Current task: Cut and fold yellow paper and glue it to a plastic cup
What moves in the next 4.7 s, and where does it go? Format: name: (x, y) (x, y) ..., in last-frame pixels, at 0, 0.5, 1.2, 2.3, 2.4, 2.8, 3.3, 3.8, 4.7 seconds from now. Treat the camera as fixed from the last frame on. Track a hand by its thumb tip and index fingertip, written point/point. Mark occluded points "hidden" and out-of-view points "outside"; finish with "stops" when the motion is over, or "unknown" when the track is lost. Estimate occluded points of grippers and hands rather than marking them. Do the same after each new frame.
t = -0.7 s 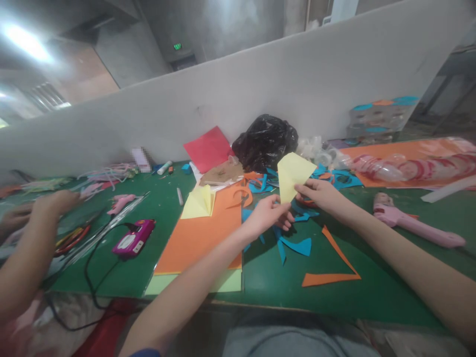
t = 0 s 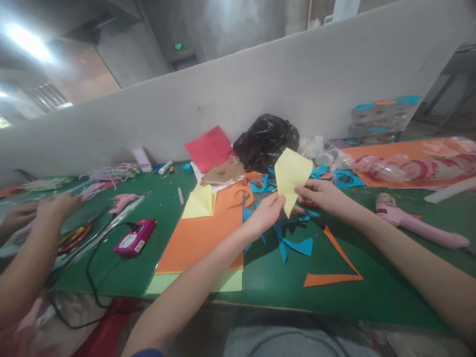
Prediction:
yellow paper sheet with diagonal fold: (292, 177) (293, 170) (281, 161) (279, 186) (279, 187) (279, 183) (275, 184) (274, 183) (289, 180)
left hand: (287, 197)/(299, 201) (280, 193)/(285, 203) (282, 191)/(283, 202) (271, 178)/(279, 191) (278, 183)/(276, 200) (287, 189)/(281, 206) (266, 175)/(271, 186) (259, 172)/(268, 177) (272, 186)/(272, 182)
right hand: (289, 189)/(299, 199) (293, 186)/(298, 199) (275, 201)/(281, 211) (276, 207)/(285, 219) (275, 209)/(281, 219) (275, 206)/(286, 220) (275, 201)/(287, 220) (276, 204)/(277, 217) (307, 194)/(311, 192)

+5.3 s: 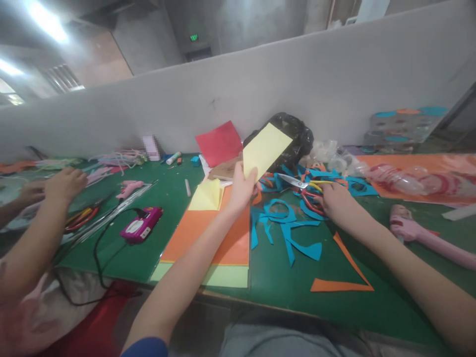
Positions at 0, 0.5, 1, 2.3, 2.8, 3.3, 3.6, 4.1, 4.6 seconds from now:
yellow paper sheet with diagonal fold: (264, 151) (264, 144) (279, 146) (278, 154) (284, 157) (284, 158) (285, 157) (288, 161) (294, 162)
scissors with red and yellow handles: (308, 187) (307, 190) (307, 194) hidden (307, 201) stops
left hand: (259, 166)/(252, 167) (261, 163)/(257, 166) (271, 169)/(268, 170) (272, 172)/(269, 178) (276, 175)/(272, 183) (278, 176)/(273, 184) (278, 176)/(273, 191) (280, 178)/(275, 194) (287, 179)/(279, 196)

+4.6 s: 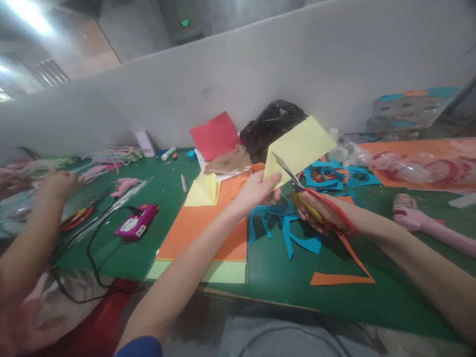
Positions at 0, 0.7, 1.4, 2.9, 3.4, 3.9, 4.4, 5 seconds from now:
yellow paper sheet with diagonal fold: (292, 153) (280, 172) (279, 174) (296, 185) (288, 183) (208, 178) (210, 188) (213, 192)
square yellow paper offcut: hidden (296, 155) (288, 160) hidden (299, 184) stops
stack of creased yellow papers: (202, 190) (202, 190) (202, 190) (202, 190) (202, 190) (202, 190) (202, 190) (215, 198)
left hand: (284, 171)/(276, 190) (287, 175)/(280, 200) (289, 177)/(283, 200) (303, 203)/(289, 181) (279, 177)/(283, 178) (196, 170)/(204, 170) (202, 188)/(209, 186) (207, 188)/(208, 179)

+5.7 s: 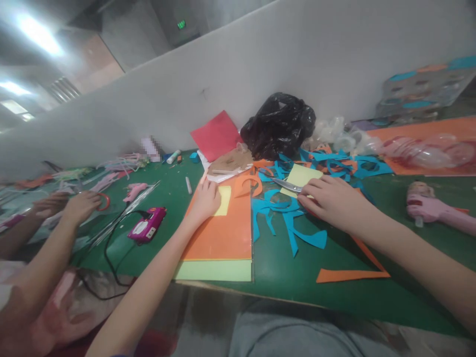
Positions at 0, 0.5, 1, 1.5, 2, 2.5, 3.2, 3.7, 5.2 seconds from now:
yellow paper sheet with diagonal fold: (223, 200) (221, 198) (209, 201) stops
square yellow paper offcut: (300, 178) (300, 178) (300, 178) (300, 178) (300, 178) (300, 187) (295, 187) (294, 183) (296, 176)
scissors with red and yellow handles: (303, 192) (303, 192) (303, 192) (303, 192) (305, 187) (314, 174) (318, 169) (323, 166) (326, 203)
stack of creased yellow papers: (225, 204) (224, 201) (214, 202) stops
left hand: (215, 192)/(219, 192) (211, 191)/(218, 185) (259, 191)/(265, 194) (269, 179)/(274, 181) (282, 188)/(283, 189) (287, 193)/(292, 193) (287, 192)/(280, 186) (282, 186)/(283, 187) (296, 185)/(287, 175)
right hand: (300, 197)/(305, 201) (320, 191)/(322, 193) (319, 198)/(321, 200) (314, 201)/(322, 200) (315, 195)/(321, 198) (322, 183)/(329, 186) (324, 180)/(333, 182) (330, 177)/(340, 177) (299, 181)/(296, 185)

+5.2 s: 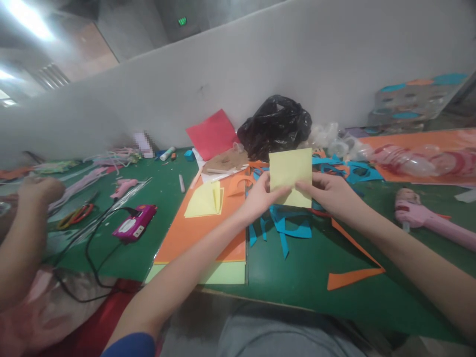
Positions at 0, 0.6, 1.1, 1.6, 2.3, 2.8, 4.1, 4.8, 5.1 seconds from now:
square yellow paper offcut: (291, 178) (293, 176) (298, 170) (286, 178) (279, 172) (276, 178) hidden (275, 174) (278, 174)
left hand: (290, 187)/(282, 177) (285, 180)/(282, 175) (284, 200)/(290, 176) (278, 174)/(279, 174) (283, 180)/(283, 171) (280, 182)/(281, 177) unknown
right hand: (293, 183)/(291, 187) (295, 181)/(292, 185) (298, 178)/(296, 179) (295, 182)/(292, 179) (294, 191)/(293, 191) (284, 205)/(284, 199) (298, 197)/(278, 202) (290, 196)/(287, 198) (297, 187)/(293, 191)

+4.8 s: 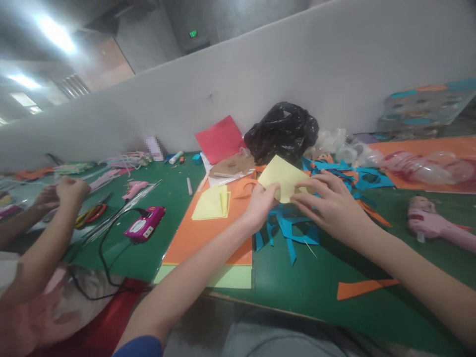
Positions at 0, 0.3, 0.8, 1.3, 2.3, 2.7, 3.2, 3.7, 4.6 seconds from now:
square yellow paper offcut: (283, 178) (286, 179) (293, 183) (295, 183) (294, 183) (296, 182) (299, 180) (303, 176) (304, 168)
left hand: (283, 185)/(284, 185) (287, 187)/(292, 181) (297, 185)/(303, 184) (305, 193)/(302, 186) (300, 191)/(301, 184) (302, 188)/(300, 186) (296, 188)/(293, 198) (299, 186)/(292, 193) (293, 180)/(291, 193)
right hand: (297, 201)/(294, 203) (305, 193)/(300, 196) (310, 185)/(309, 188) (308, 183)/(310, 180) (303, 184)/(307, 196) (306, 182)/(309, 192) (312, 179)/(314, 187) (315, 175)/(319, 185) (291, 193)/(291, 191)

